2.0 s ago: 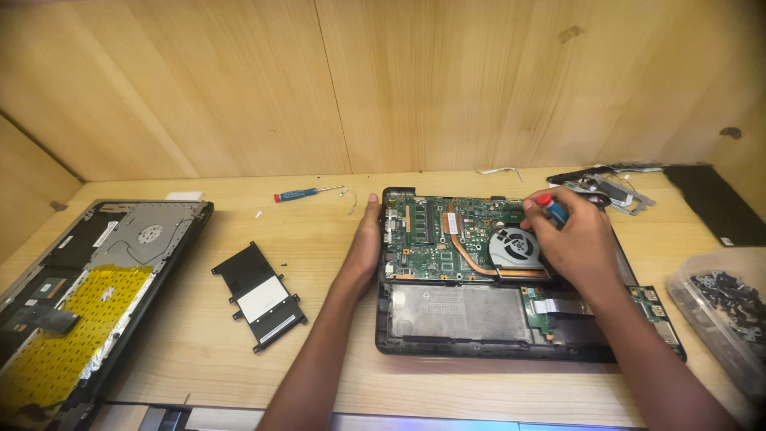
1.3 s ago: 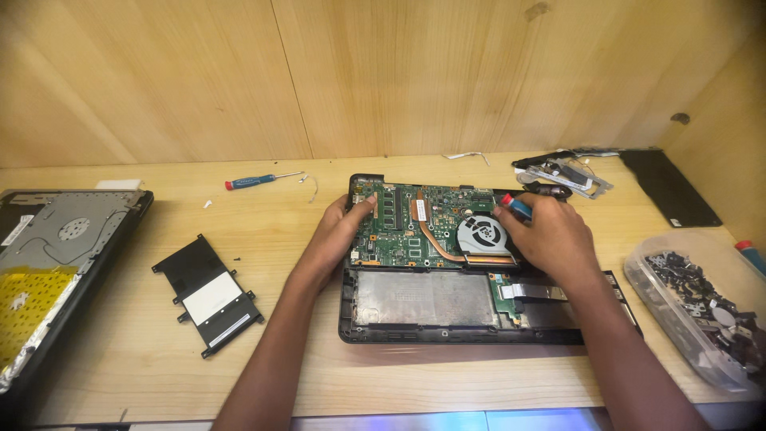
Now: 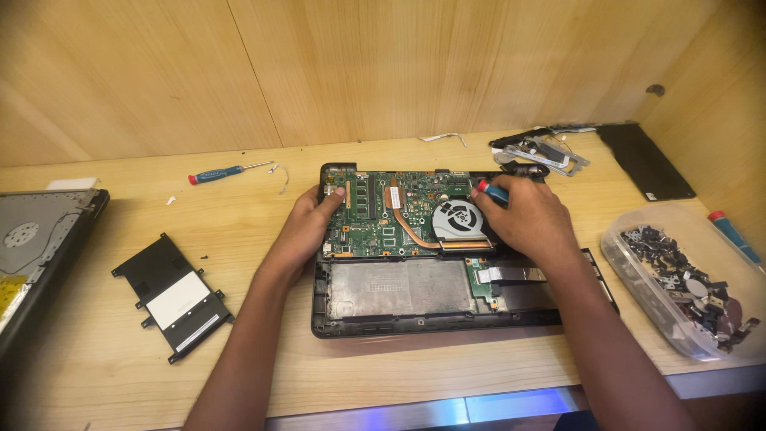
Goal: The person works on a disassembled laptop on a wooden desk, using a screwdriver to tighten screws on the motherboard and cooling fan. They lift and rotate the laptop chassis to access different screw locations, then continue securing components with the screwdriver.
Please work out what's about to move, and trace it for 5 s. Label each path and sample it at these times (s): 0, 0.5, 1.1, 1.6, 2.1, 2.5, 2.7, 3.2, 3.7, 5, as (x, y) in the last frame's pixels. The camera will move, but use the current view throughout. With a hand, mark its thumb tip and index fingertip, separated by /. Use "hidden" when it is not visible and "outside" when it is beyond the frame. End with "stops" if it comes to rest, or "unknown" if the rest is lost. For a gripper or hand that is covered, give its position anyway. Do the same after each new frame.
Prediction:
open laptop chassis with motherboard and fan: (455, 250) (457, 249) (457, 248) (436, 202) (418, 160) (414, 168) (417, 186) (426, 218) (426, 215) (427, 209)
blue screwdriver with red cap: (500, 195) (495, 196) (495, 194) (502, 182) (504, 183) (502, 183) (489, 190) (470, 205) (470, 201) (477, 200)
left hand: (348, 190)/(354, 188) (343, 186)/(350, 188) (350, 190)/(355, 189) (318, 159)/(323, 152) (294, 164)/(291, 160) (283, 154)/(297, 151) (288, 152)/(305, 162) (314, 176)/(323, 179) (310, 176)/(303, 172) (306, 183)/(311, 186)
right hand: (484, 195)/(490, 193) (477, 196)/(489, 210) (476, 193)/(487, 210) (473, 173)/(477, 160) (467, 161)/(478, 141) (462, 165)/(477, 150) (456, 178)/(466, 162) (451, 209)/(453, 176) (463, 211)/(450, 189) (447, 212)/(454, 201)

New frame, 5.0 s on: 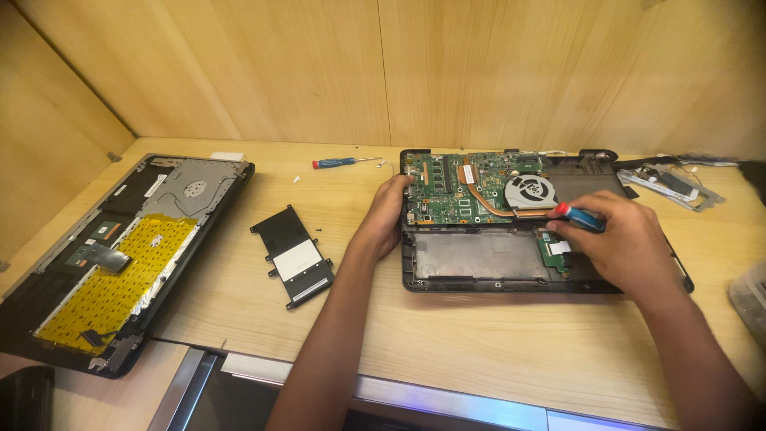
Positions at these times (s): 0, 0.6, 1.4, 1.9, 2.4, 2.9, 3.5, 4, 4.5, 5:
blue screwdriver with red cap: (585, 219) (587, 219) (587, 216) (588, 216) (587, 216) (587, 217) (588, 219) (588, 219) (607, 204) (636, 180)
left hand: (414, 180)/(418, 183) (419, 180)/(413, 174) (423, 173)/(428, 173) (428, 203)/(427, 181) (427, 201)/(426, 180) (424, 201)/(425, 180) (429, 188)/(427, 176) (425, 198)/(423, 181) (448, 205)/(391, 141) (448, 208)/(441, 175)
right hand: (550, 226)/(558, 217) (558, 220)/(564, 219) (567, 226)/(569, 218) (575, 223)/(572, 210) (576, 220)/(576, 205) (575, 225)/(574, 209) (569, 224)/(569, 212) (558, 218)/(572, 215) (585, 192)/(592, 196) (615, 175)/(634, 151)

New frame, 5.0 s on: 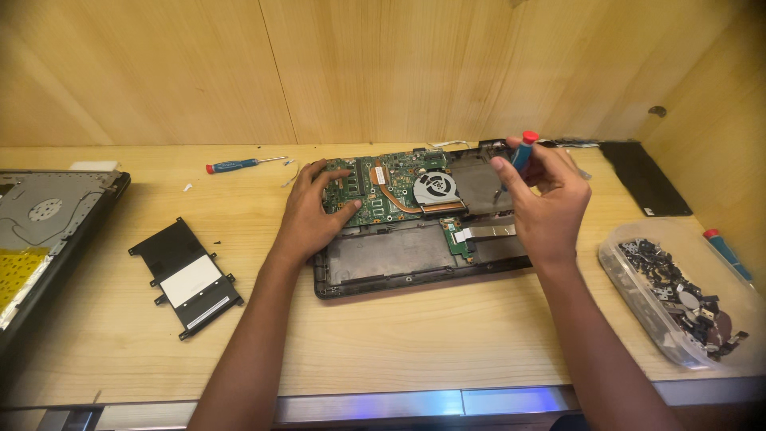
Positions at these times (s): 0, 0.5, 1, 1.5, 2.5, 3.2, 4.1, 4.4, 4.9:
blue screwdriver with red cap: (517, 164) (486, 174) (485, 176) (488, 175) (467, 183) (470, 193) hidden hidden (469, 181)
left hand: (358, 205)/(347, 171) (357, 204)/(347, 174) (359, 204)/(347, 175) (358, 205)/(347, 175) (380, 179)/(385, 163) (481, 175)/(481, 160) (473, 195)/(473, 187) (487, 195)/(475, 175) (470, 196)/(473, 190)
right hand: (499, 160)/(513, 137) (473, 174)/(478, 149) (473, 176)/(476, 153) (476, 173)/(480, 154) (449, 189)/(453, 168) (471, 123)/(451, 114) (452, 123)/(428, 134) (472, 131)/(438, 119) (486, 132)/(445, 116)

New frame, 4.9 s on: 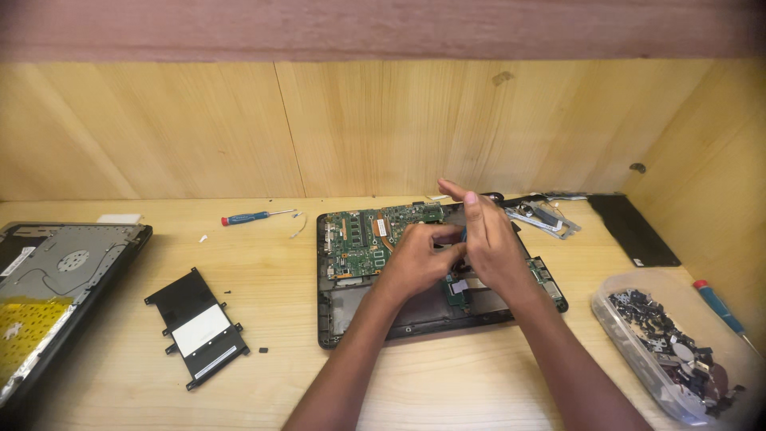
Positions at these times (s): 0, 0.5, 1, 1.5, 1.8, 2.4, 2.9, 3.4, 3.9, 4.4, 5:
blue screwdriver with red cap: (463, 236) (464, 243) (468, 239) (461, 239) (468, 237) (465, 238) (462, 231) (403, 193) (403, 195) (426, 201) (466, 236)
left hand: (466, 248)/(469, 242) (470, 261)/(465, 234) (474, 253)/(478, 234) (466, 251)/(463, 245) (466, 247)/(470, 237) (474, 254)/(472, 248) (474, 249)/(470, 234) (419, 198)/(419, 186) (424, 200)/(416, 193) (451, 216)/(439, 208) (469, 249)/(466, 230)
right hand: (475, 195)/(439, 180) (473, 193)/(438, 188) (476, 192)/(439, 195) (470, 194)/(430, 199) (476, 193)/(437, 197) (476, 193)/(433, 197) (513, 183)/(452, 190) (438, 244)/(436, 230) (450, 226)/(447, 216) (460, 202)/(457, 186) (471, 198)/(439, 199)

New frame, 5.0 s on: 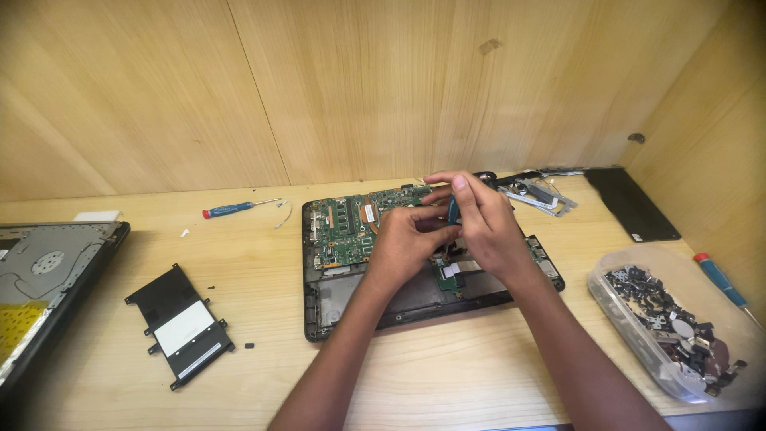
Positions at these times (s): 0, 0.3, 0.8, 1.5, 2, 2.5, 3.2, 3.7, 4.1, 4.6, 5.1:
left hand: (458, 230)/(455, 211) (457, 230)/(454, 212) (458, 232)/(457, 214) (459, 233)/(458, 214) (457, 226)/(467, 213) (461, 230)/(462, 217) (465, 235)/(469, 222) (464, 241)/(463, 233) (454, 228)/(464, 223) (465, 228)/(468, 221) (462, 223)/(451, 219)
right hand: (456, 176)/(423, 179) (450, 179)/(420, 187) (455, 179)/(421, 192) (456, 178)/(424, 193) (459, 169)/(446, 197) (456, 172)/(437, 203) (430, 148)/(419, 186) (420, 163)/(421, 208) (415, 159)/(425, 206) (425, 159)/(419, 202) (413, 157)/(416, 202)

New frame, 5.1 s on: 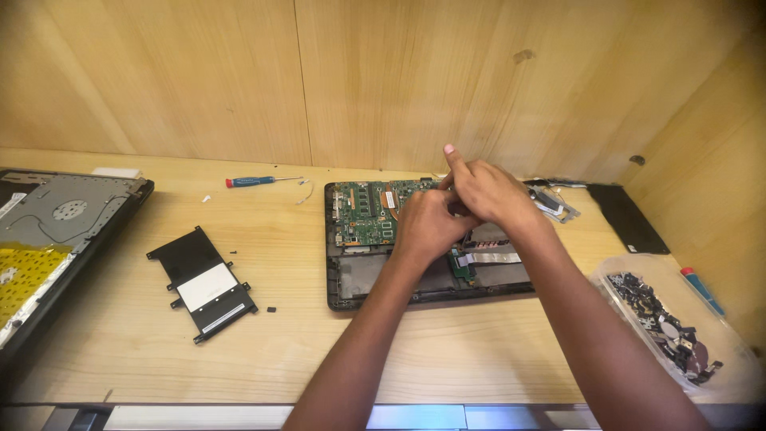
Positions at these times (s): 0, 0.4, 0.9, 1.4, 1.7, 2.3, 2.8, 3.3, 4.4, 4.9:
left hand: (484, 216)/(472, 211) (482, 224)/(474, 216) (469, 228)/(459, 220) (461, 224)/(456, 223) (464, 226)/(462, 221) (465, 225)/(461, 218) (461, 225)/(462, 217) (468, 228)/(456, 210) (502, 258)/(497, 248) (502, 260)/(501, 248)
right hand: (448, 148)/(439, 193) (439, 150)/(445, 191) (447, 164)/(442, 176) (435, 149)/(455, 200) (434, 149)/(456, 199) (436, 152)/(457, 205) (431, 157)/(451, 206) (417, 155)/(441, 211) (470, 173)/(483, 239) (467, 178)/(486, 246)

